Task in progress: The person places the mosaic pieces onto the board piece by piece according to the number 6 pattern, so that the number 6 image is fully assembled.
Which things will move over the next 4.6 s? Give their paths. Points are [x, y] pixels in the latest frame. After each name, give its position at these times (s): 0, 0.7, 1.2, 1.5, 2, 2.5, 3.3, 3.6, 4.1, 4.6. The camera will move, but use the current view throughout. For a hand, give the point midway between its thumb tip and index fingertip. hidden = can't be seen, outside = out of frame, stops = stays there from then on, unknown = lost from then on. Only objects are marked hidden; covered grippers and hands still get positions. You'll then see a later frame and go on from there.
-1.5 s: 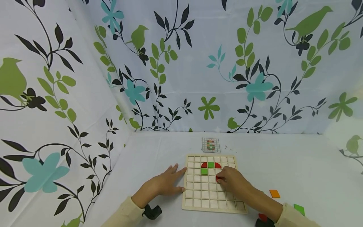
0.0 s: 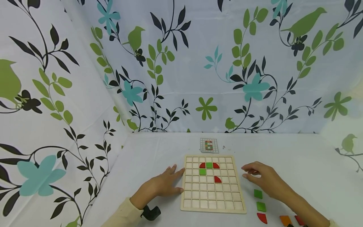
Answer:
orange square tile: [272, 193] [272, 193] [272, 193] [272, 193] [272, 193] [271, 192] [240, 176] [227, 175] [214, 180] [211, 179]
right hand: [240, 173] [264, 189] [267, 193] [267, 194] [267, 194] [266, 192] [237, 178] [223, 178] [209, 181] [206, 181]

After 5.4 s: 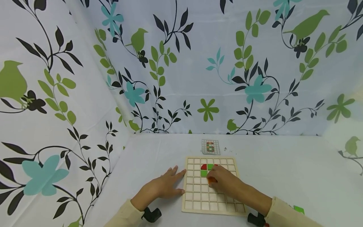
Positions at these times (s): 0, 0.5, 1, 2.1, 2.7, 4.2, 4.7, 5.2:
green square tile: [260, 196] [260, 196] [260, 196] [260, 196] [260, 195] [254, 183] [232, 175] [212, 180]
right hand: [205, 183] [222, 175] [246, 179] [256, 194] [256, 196] [251, 185] [230, 177] [209, 181]

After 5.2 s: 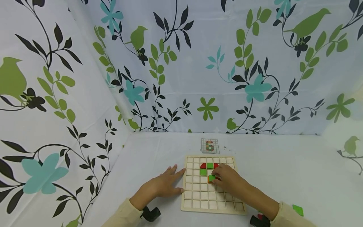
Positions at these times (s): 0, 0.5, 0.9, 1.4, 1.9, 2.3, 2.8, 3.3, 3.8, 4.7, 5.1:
green square tile: [212, 178] [206, 179] stops
right hand: [209, 180] [204, 182] [203, 181] [199, 182] [197, 183] [208, 179] [235, 173] [274, 185] [289, 204] [290, 210] [289, 208]

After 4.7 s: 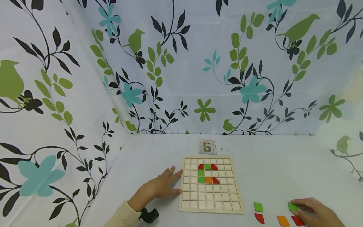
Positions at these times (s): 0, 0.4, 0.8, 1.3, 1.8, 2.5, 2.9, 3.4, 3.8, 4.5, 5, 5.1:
green square tile: [293, 207] [292, 205] [273, 194] [239, 188] [221, 188] [217, 188] stops
right hand: [286, 209] [284, 207] [269, 197] [235, 190] [214, 190] [211, 189] [212, 190] [233, 182] [250, 194] [252, 202] [254, 205] [254, 206]

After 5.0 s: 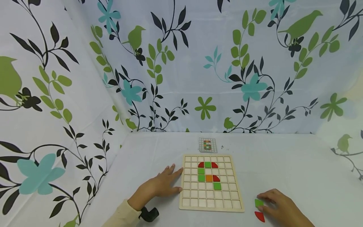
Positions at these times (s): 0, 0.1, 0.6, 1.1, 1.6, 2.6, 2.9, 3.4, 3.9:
green square tile: [259, 203] [259, 203] [259, 202] [253, 192] [225, 181] [204, 185] stops
right hand: [254, 204] [254, 204] [254, 204] [249, 194] [220, 183] [200, 188] [198, 187] [197, 188] [203, 188]

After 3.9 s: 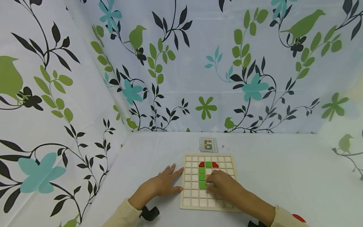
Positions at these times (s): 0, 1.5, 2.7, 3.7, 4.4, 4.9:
red quarter-circle tile: [299, 218] [299, 218] [298, 219] [268, 196] [226, 191] [220, 193]
right hand: [204, 187] [287, 218] [293, 220] [264, 198] [221, 194] [216, 196]

